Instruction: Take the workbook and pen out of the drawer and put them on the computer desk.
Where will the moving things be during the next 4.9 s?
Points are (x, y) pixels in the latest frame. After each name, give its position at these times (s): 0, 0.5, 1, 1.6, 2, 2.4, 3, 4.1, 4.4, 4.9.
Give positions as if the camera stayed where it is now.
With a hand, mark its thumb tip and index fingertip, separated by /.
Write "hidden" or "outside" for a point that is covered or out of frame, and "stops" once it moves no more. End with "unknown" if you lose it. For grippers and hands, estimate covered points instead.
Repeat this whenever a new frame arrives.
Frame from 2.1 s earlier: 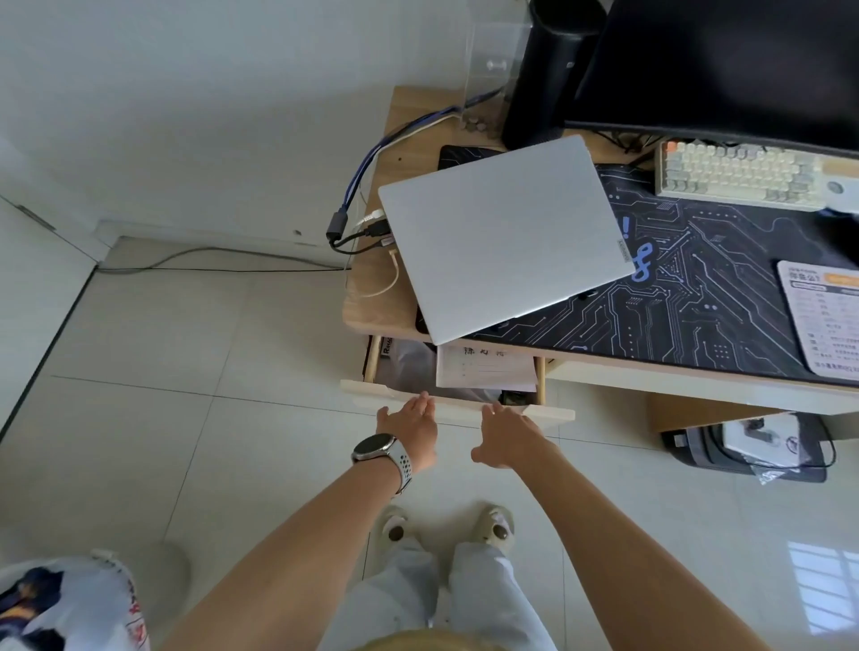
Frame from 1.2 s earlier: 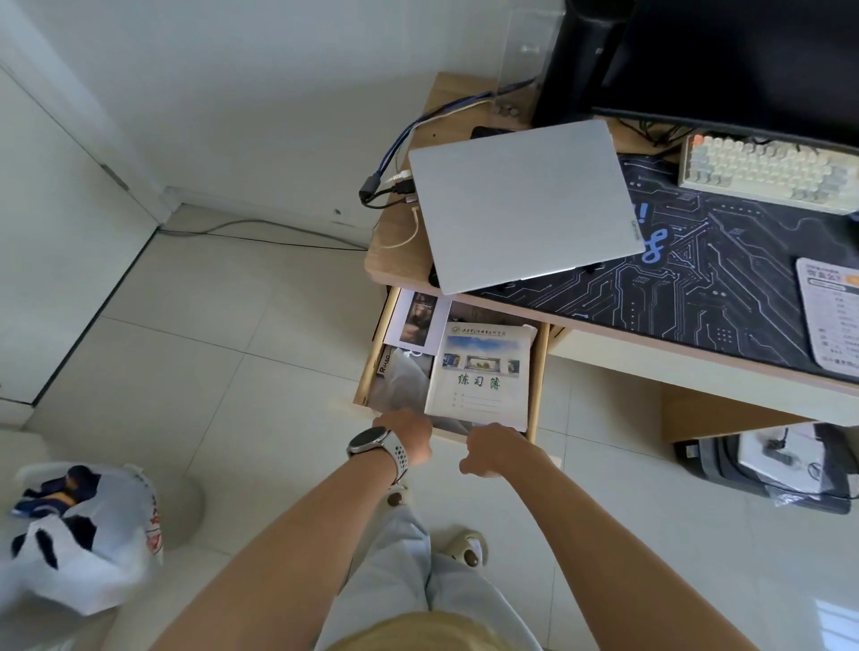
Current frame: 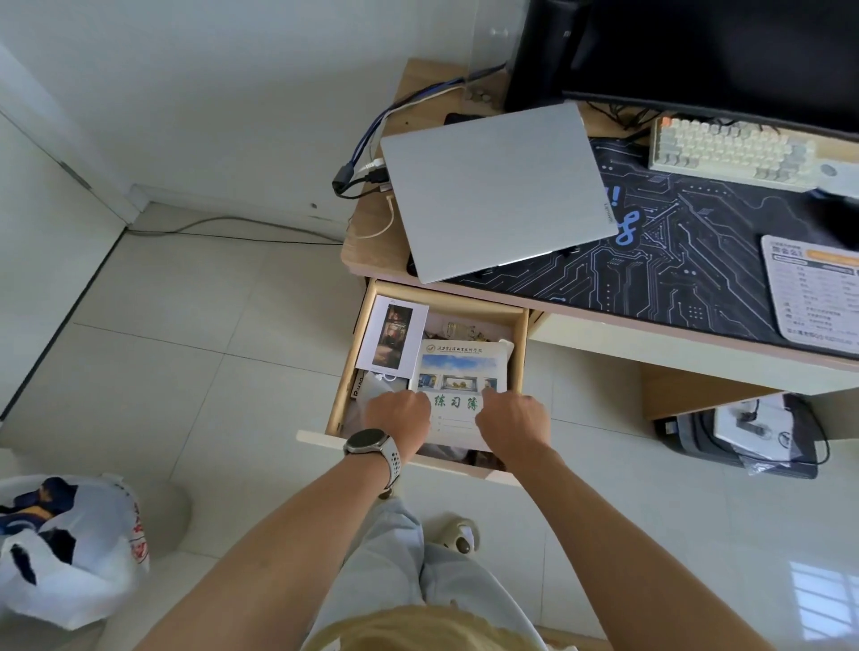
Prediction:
white workbook with picture cover: (460, 392) (459, 388) (458, 388) (497, 372) (602, 288) outside outside outside (839, 292) (831, 291)
left hand: (430, 408)/(415, 406) (441, 430)/(425, 383) (426, 407)/(427, 385) (435, 391)/(459, 368) (523, 324)/(541, 295) (768, 297)/(818, 241) (808, 278)/outside (832, 303)/(857, 282) (791, 296)/(807, 276) (795, 282)/(828, 262)
right hand: (492, 404)/(487, 400) (465, 444)/(490, 382) (480, 402)/(497, 376) (538, 393)/(549, 363) (633, 307)/(651, 282) outside outside outside outside (822, 317)/(829, 264)

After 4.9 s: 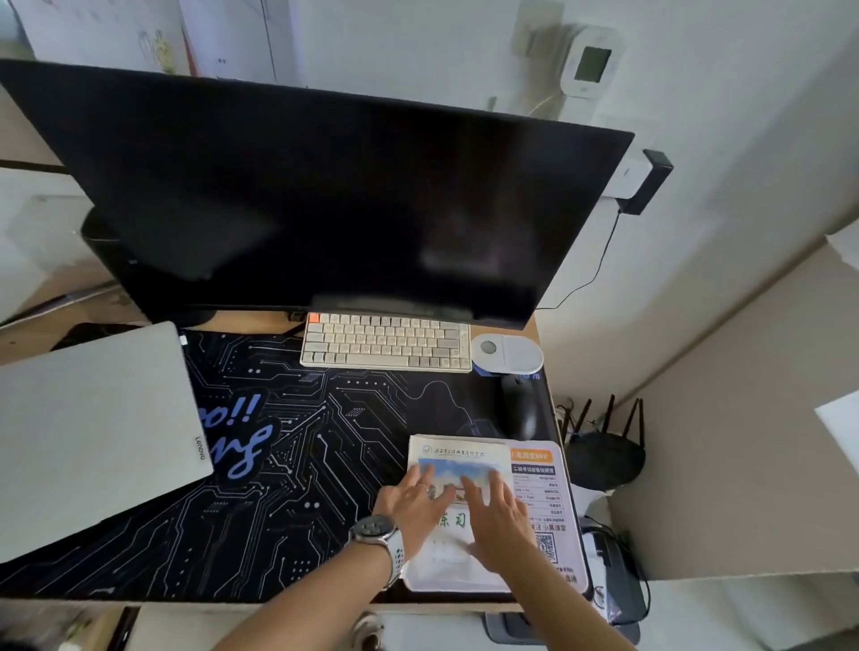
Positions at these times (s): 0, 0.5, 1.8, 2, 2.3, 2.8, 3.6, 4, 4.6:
left hand: (415, 508)/(452, 474) (399, 538)/(407, 498) outside outside outside outside outside outside outside
right hand: (461, 541)/(465, 470) (464, 528)/(470, 468) outside outside outside outside outside outside outside

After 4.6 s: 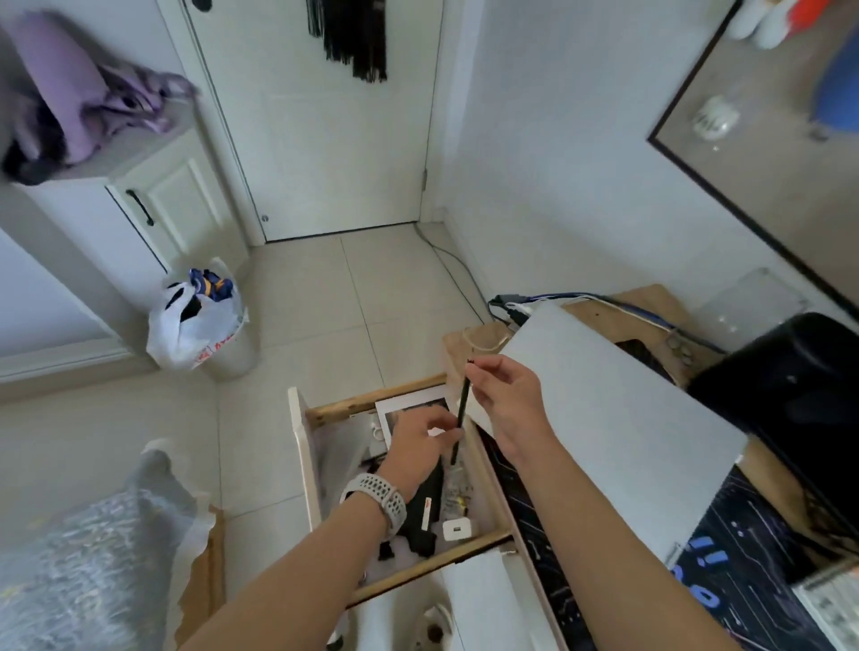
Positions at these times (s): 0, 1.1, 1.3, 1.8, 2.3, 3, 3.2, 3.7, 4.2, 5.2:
thin green pen: (462, 411) outside outside outside outside outside outside outside hidden hidden
left hand: (462, 431)/(464, 430) outside outside outside outside outside outside outside outside (270, 439)/(269, 441)
right hand: (463, 372)/(469, 367) outside outside outside outside outside outside outside outside (342, 444)/(338, 427)

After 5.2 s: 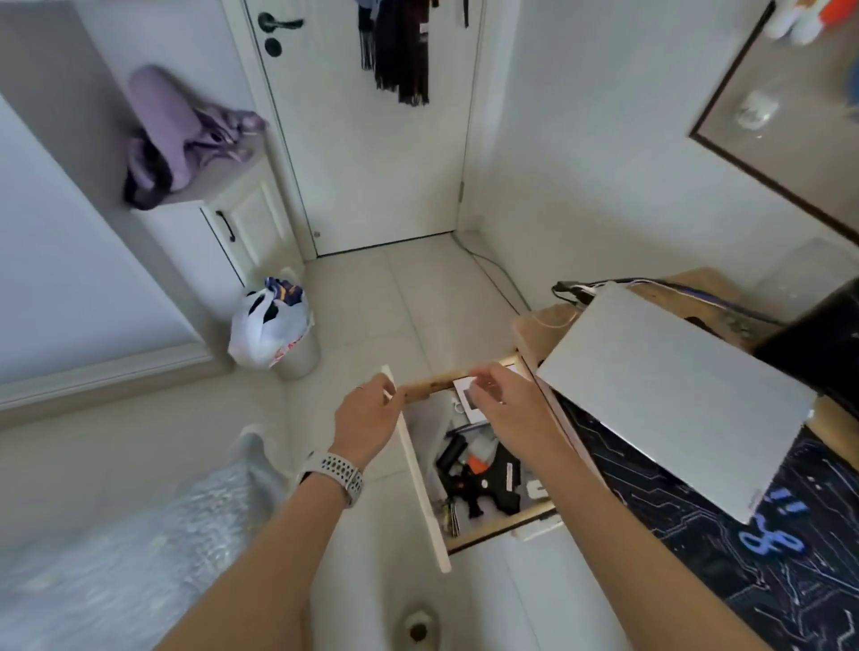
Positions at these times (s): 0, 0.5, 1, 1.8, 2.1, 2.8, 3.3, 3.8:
wooden desk drawer: (472, 456) (472, 456) (461, 428) (468, 419) (486, 416) (521, 405) (542, 400) (545, 400)
left hand: (400, 391)/(395, 394) (404, 469)/(401, 422) (366, 474)/(409, 441) (389, 474)/(434, 452) (407, 465)/(457, 444) (447, 449)/(499, 430) (489, 440)/(534, 419) (513, 447)/(549, 414)
right hand: (472, 383)/(465, 372) (422, 474)/(433, 446) (393, 504)/(423, 465) (396, 511)/(435, 464) (416, 508)/(459, 456) (466, 492)/(503, 442) (505, 477)/(541, 430) (525, 469)/(557, 428)

